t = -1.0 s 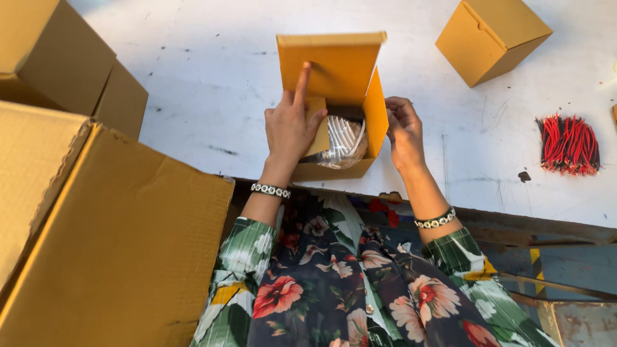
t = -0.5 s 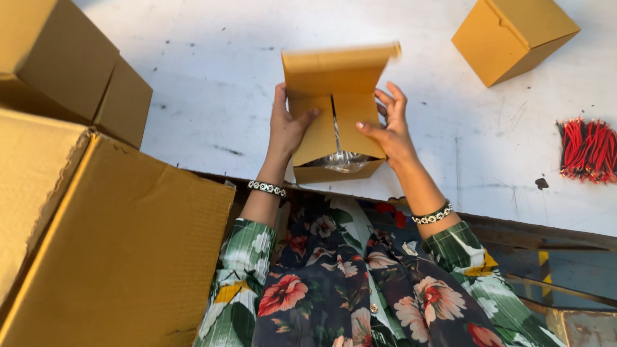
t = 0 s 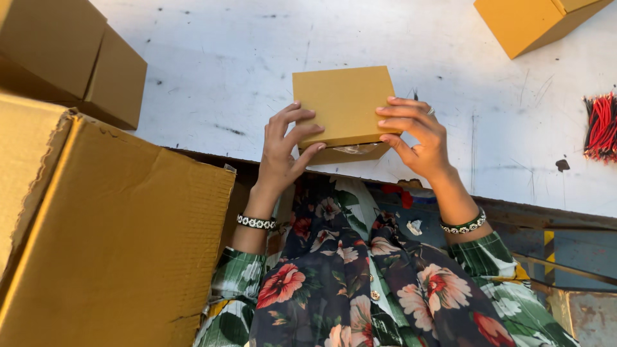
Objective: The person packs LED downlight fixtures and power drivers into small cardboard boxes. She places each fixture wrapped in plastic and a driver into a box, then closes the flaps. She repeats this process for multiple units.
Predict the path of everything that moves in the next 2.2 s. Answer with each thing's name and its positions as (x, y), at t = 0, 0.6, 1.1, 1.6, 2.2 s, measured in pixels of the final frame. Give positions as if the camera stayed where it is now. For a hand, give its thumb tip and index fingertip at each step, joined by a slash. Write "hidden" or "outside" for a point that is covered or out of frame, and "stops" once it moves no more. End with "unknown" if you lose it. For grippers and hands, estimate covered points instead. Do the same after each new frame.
small brown cardboard box: (345, 113) (345, 117) (348, 112) (375, 123) (532, 104)
left hand: (325, 145)/(319, 127) (332, 156)/(330, 146) (325, 152)/(312, 126) (321, 132)/(320, 117) (348, 153)/(347, 137)
right hand: (378, 135)/(384, 122) (372, 146)/(378, 142) (367, 150)/(380, 138) (375, 175)/(413, 130) (514, 134)/(573, 119)

